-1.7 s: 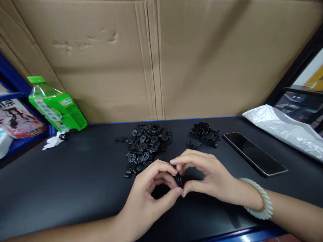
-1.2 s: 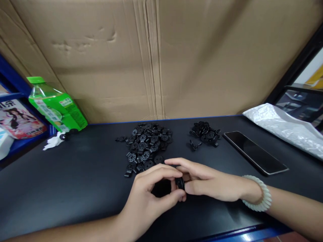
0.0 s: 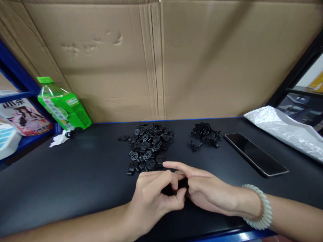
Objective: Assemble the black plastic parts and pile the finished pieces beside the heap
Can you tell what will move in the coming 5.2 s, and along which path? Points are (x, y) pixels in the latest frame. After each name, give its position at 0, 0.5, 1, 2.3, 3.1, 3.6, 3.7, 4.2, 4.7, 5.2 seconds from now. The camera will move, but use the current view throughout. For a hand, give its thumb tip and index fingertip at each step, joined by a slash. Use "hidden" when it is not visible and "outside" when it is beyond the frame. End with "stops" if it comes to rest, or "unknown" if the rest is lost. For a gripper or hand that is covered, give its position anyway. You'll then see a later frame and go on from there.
black plastic clip: (184, 184) (180, 178) (177, 175) hidden hidden hidden hidden hidden hidden hidden
black plastic clip: (160, 159) hidden hidden (182, 164) (178, 173) (180, 177) (182, 178) (182, 180) (183, 180) (180, 174)
left hand: (180, 185)/(178, 194) (174, 174)/(174, 182) (167, 168)/(172, 166) (174, 202)/(187, 194) (178, 177)/(172, 174) (181, 182)/(182, 170) (182, 183)/(184, 172) (181, 186)/(180, 184) (178, 184)/(180, 187) (172, 169)/(175, 164)
right hand: (187, 194)/(164, 166) (189, 198)/(164, 165) (176, 187)/(165, 162) (184, 165)/(178, 158) (180, 174)/(176, 178) (181, 185)/(168, 171) (181, 190)/(167, 174) (189, 193)/(169, 175) (188, 192)/(167, 171) (188, 190)/(168, 165)

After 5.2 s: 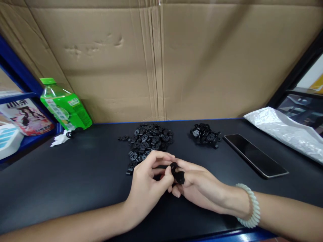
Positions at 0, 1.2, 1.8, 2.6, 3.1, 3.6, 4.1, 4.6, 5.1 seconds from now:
black plastic clip: (148, 164) (148, 164) (169, 172) (173, 175) (177, 183) (180, 186) (180, 185) (200, 137) hidden
left hand: (170, 169)/(173, 164) (178, 205)/(183, 185) (179, 207)/(191, 207) (175, 181)/(178, 170) (181, 192)/(185, 176) (181, 192)/(178, 190) (171, 178)/(166, 184) (171, 186)/(177, 171) (171, 186)/(179, 178)
right hand: (185, 191)/(166, 165) (192, 163)/(176, 160) (184, 171)/(164, 169) (175, 184)/(177, 177) (181, 197)/(162, 174) (185, 200)/(163, 183) (180, 196)/(159, 171) (199, 145)/(195, 131) (189, 156)/(180, 149)

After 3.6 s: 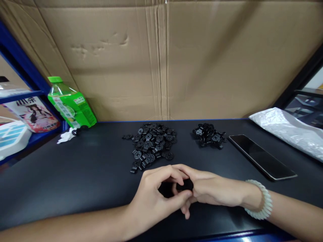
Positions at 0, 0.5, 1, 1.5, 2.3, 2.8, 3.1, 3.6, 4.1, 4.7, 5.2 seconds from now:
black plastic clip: (186, 185) (185, 184) (205, 137) hidden hidden hidden hidden hidden hidden hidden hidden
black plastic clip: hidden hidden hidden hidden (175, 169) (181, 179) (181, 179) (184, 183) (186, 185) (183, 171) (203, 135)
left hand: (187, 191)/(184, 189) (176, 177)/(172, 183) (176, 185)/(182, 170) (175, 185)/(185, 177) (176, 173)/(172, 176) (184, 183)/(183, 184) (185, 184)/(183, 177) (192, 195)/(186, 179) (191, 193)/(183, 189) (173, 167)/(170, 166) (179, 189)/(187, 178)
right hand: (191, 199)/(169, 181) (185, 195)/(164, 169) (203, 145)/(200, 131) (194, 155)/(184, 148) (182, 172)/(175, 168) (181, 181)/(173, 171) (183, 186)/(170, 172) (190, 198)/(170, 180) (194, 200)/(171, 182) (187, 187)/(169, 158) (202, 140)/(196, 127)

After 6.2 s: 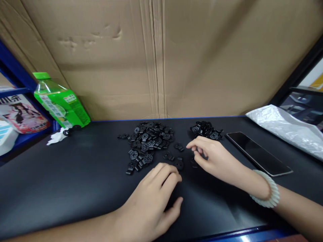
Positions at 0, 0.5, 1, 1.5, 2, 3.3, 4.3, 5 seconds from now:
black plastic clip: (195, 163) (195, 160) (185, 180) (182, 179) (180, 175) hidden hidden hidden
black plastic clip: (178, 163) (178, 163) (178, 163) (178, 163) hidden (184, 162) (183, 185) (183, 187)
left hand: (176, 197)/(184, 186) (177, 194)/(182, 168) (185, 191)/(181, 180) (182, 187)/(183, 178) (173, 174)/(177, 167) (168, 173)/(172, 168) (184, 191)/(192, 180) (178, 192)/(182, 188)
right hand: (197, 152)/(187, 151) (192, 163)/(195, 157) (184, 185)/(196, 184) (191, 184)/(187, 167) (189, 190)/(172, 171) (183, 169)/(178, 164) (188, 196)/(171, 183) (189, 200)/(171, 186)

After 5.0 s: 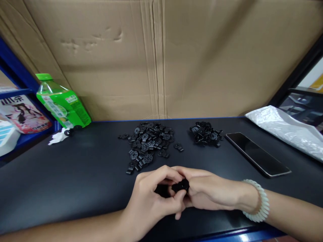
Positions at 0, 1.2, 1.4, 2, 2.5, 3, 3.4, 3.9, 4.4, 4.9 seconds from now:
black plastic clip: (182, 186) (181, 181) (181, 179) (181, 184) (182, 183) (183, 186) (182, 186) (180, 175) (207, 130) hidden
black plastic clip: (179, 147) (179, 147) (179, 147) (179, 147) (179, 147) (179, 147) (179, 147) (179, 147) (179, 147) (182, 153)
left hand: (178, 191)/(182, 187) (177, 181)/(180, 188) (176, 182)/(179, 189) (186, 197)/(189, 182) (184, 190)/(193, 176) (186, 192)/(195, 183) (180, 190)/(177, 193) (168, 166)/(170, 167) (171, 176)/(177, 174) (173, 179)/(180, 179)
right hand: (188, 199)/(171, 185) (187, 194)/(161, 170) (185, 191)/(162, 163) (183, 203)/(163, 161) (189, 193)/(162, 174) (191, 196)/(160, 172) (190, 200)/(165, 179) (188, 192)/(167, 165) (204, 133)/(200, 121) (189, 157)/(183, 154)

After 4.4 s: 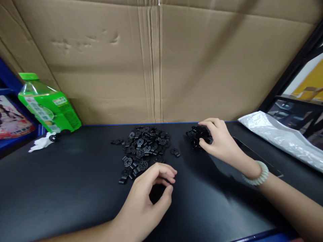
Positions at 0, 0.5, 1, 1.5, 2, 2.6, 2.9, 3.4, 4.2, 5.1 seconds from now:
black plastic clip: (175, 153) (180, 160) (176, 165) (174, 177) (179, 189) (180, 196) (181, 196) (175, 186) hidden hidden
black plastic clip: (160, 162) (160, 162) (160, 162) (160, 162) (160, 162) (160, 162) (160, 162) (160, 162) (160, 162) (173, 169)
left hand: (168, 185)/(175, 183) (170, 188)/(178, 188) (173, 179)/(171, 170) (175, 183)/(174, 174) (182, 193)/(188, 183) (179, 199)/(167, 208) (177, 197)/(167, 220) (162, 180)/(165, 177) (176, 213)/(188, 216) (173, 179)/(167, 171)
right hand: (201, 138)/(197, 126) (187, 164)/(181, 161) (182, 169)/(184, 169) (177, 186)/(187, 180) (186, 202)/(162, 181) (191, 212)/(164, 193) (189, 210)/(157, 180) (187, 203)/(163, 171) (181, 180)/(162, 170) (179, 174)/(181, 173)

